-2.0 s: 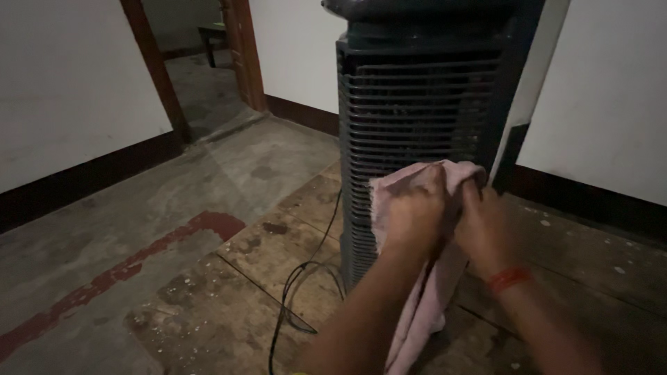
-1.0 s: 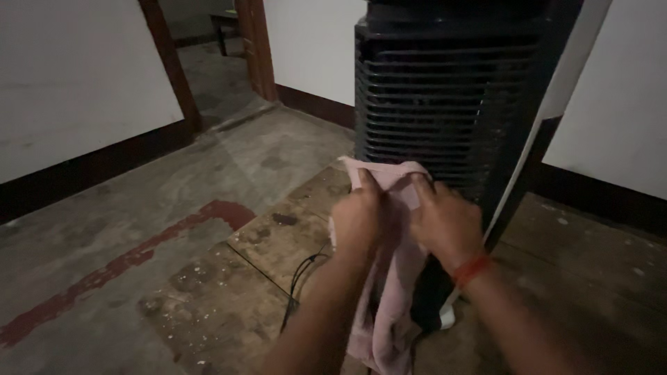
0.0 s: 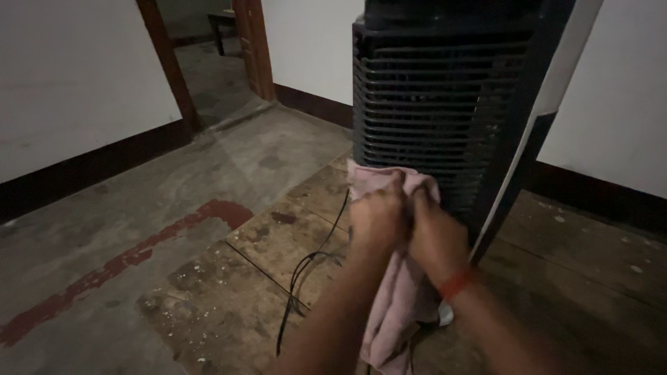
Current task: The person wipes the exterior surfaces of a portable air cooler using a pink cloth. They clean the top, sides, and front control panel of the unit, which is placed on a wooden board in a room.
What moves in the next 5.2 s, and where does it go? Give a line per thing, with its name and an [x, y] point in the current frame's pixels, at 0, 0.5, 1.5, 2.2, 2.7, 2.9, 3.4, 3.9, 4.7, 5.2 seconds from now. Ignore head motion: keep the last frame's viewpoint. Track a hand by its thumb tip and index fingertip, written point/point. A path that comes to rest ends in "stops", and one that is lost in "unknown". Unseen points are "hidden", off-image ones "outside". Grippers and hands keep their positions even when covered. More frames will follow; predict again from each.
pink cloth: [401, 260] [418, 243] [406, 267] [418, 269] [404, 266] [407, 265] [409, 262] [455, 146] [427, 220] [417, 246]
left hand: [407, 199]/[396, 172] [441, 209]/[428, 177] [410, 224]/[406, 189] [431, 222]/[410, 186] [401, 214]/[381, 187] [418, 215]/[399, 202] [424, 182]/[426, 171] [445, 170]/[439, 175] [401, 192]/[387, 194] [403, 196]/[388, 196]
right hand: [412, 224]/[420, 189] [464, 221]/[455, 201] [425, 230]/[433, 195] [434, 231]/[441, 207] [417, 220]/[418, 200] [426, 216]/[424, 191] [436, 209]/[434, 193] [500, 82]/[486, 77] [517, 162]/[498, 159] [465, 196]/[477, 183]

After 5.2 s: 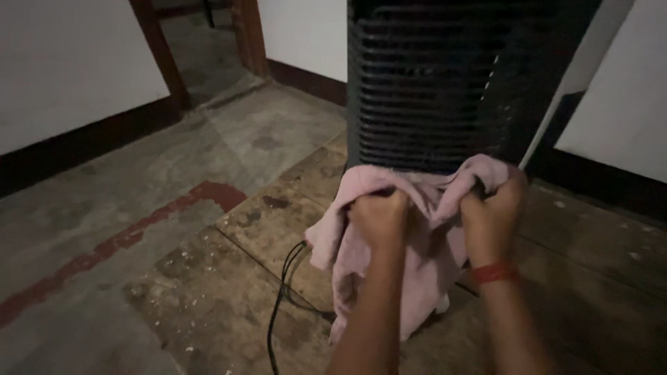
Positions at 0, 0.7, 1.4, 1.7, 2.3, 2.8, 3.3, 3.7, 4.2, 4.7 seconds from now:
pink cloth: [415, 234] [408, 226] [412, 225] [417, 230] [459, 186] [424, 223] [427, 231] [415, 247] [415, 248] [403, 250]
left hand: [401, 180]/[384, 180] [393, 193]/[379, 195] [399, 190]/[388, 191] [395, 193]/[387, 188] [445, 191]/[424, 147] [440, 240]/[430, 207] [435, 227]/[423, 207] [401, 205]/[392, 198] [395, 199]/[392, 198] [409, 201]/[418, 203]
right hand: [469, 181]/[483, 166] [459, 219]/[437, 215] [496, 205]/[482, 195] [519, 205]/[504, 196] [551, 123]/[573, 104] [515, 207]/[496, 208] [480, 185]/[481, 179] [498, 199]/[489, 195] [487, 194]/[476, 189] [460, 207]/[452, 211]

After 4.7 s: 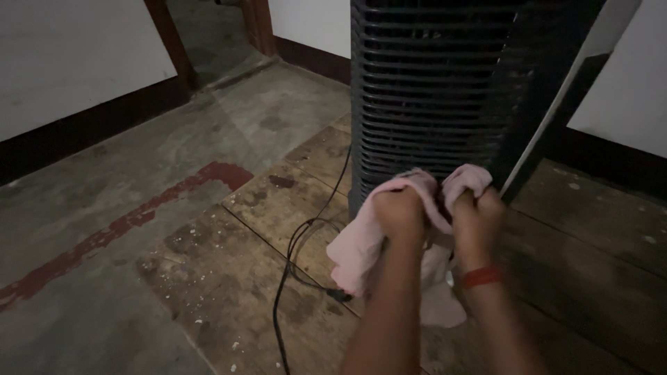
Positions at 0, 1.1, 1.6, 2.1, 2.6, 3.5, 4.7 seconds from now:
pink cloth: [406, 231] [415, 234] [427, 241] [424, 240] [416, 240] [412, 247] [412, 247]
left hand: [413, 182]/[423, 183] [444, 196]/[442, 196] [414, 200]/[409, 198] [459, 210]/[452, 209] [404, 200]/[398, 200] [438, 224]/[429, 224] [454, 232]/[438, 228]
right hand: [466, 187]/[457, 192] [490, 198]/[479, 192] [513, 200]/[492, 195] [507, 211]/[495, 204] [462, 206]/[451, 202] [472, 212]/[468, 209] [468, 218]/[458, 212]

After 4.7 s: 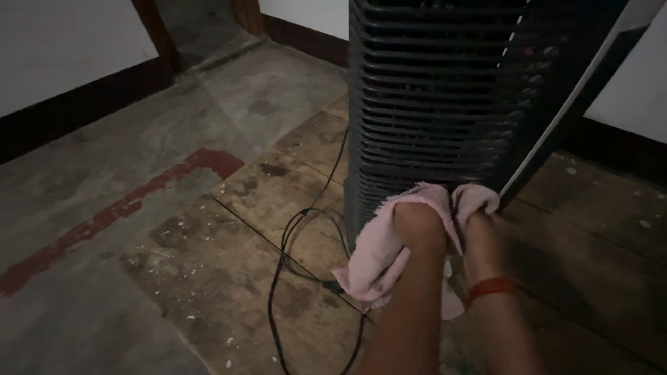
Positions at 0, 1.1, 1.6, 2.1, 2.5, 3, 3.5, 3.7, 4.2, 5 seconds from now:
pink cloth: [409, 234] [404, 246] [397, 244] [408, 248] [413, 248] [412, 247] [404, 243] [420, 245] [410, 253] [398, 251]
left hand: [453, 219]/[436, 214] [434, 231]/[418, 223] [403, 230]/[388, 228] [427, 225]/[412, 221] [418, 225]/[401, 218] [421, 223]/[405, 214] [437, 221]/[417, 215] [462, 230]/[444, 221] [417, 232]/[401, 225] [401, 238]/[385, 231]
right hand: [469, 205]/[459, 199] [453, 212]/[443, 210] [431, 209]/[421, 206] [459, 216]/[449, 211] [499, 224]/[480, 215] [472, 216]/[456, 207] [455, 222]/[443, 213] [491, 225]/[480, 216] [461, 230]/[449, 225] [443, 228]/[432, 220]

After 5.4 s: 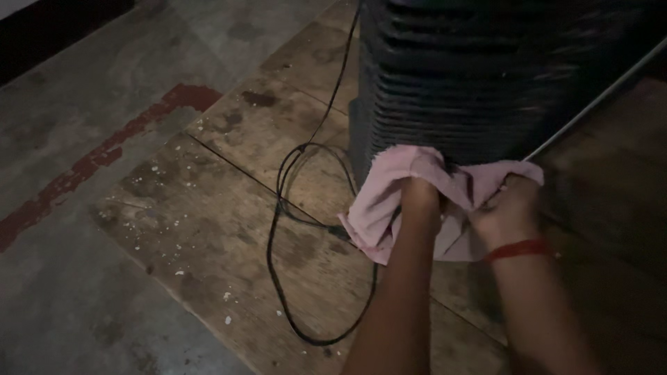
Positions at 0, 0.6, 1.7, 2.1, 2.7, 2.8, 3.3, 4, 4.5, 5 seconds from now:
pink cloth: [427, 198] [417, 206] [397, 230] [422, 228] [414, 228] [403, 234] [411, 221] [415, 208] [412, 197] [431, 188]
left hand: [467, 177]/[446, 167] [438, 191]/[418, 186] [392, 220]/[374, 219] [447, 222]/[425, 218] [410, 234]/[390, 224] [386, 243]/[366, 221] [412, 202]/[394, 193] [388, 176]/[384, 173] [395, 160]/[394, 158] [418, 192]/[416, 192]
right hand: [510, 166]/[491, 154] [470, 183]/[458, 175] [389, 230]/[403, 208] [446, 218]/[456, 208] [432, 223]/[443, 208] [414, 226]/[425, 211] [440, 204]/[445, 201] [435, 181]/[426, 179] [435, 170]/[424, 170] [496, 120]/[470, 127]

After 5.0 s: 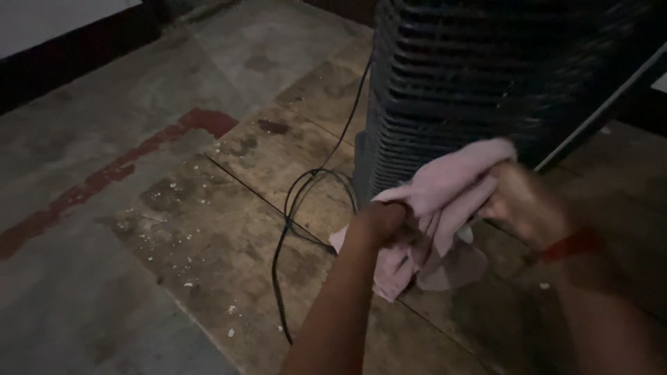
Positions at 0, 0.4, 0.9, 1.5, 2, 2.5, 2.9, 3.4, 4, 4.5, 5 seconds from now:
pink cloth: [429, 214] [452, 182] [535, 102] [585, 13] [587, 3] outside outside outside outside outside [623, 11]
left hand: [418, 217]/[416, 218] [459, 184]/[426, 143] [528, 83]/[497, 67] [596, 128]/[564, 58] outside outside outside outside unknown
right hand: [485, 157]/[463, 163] [490, 131]/[476, 147] outside outside outside outside outside outside outside unknown

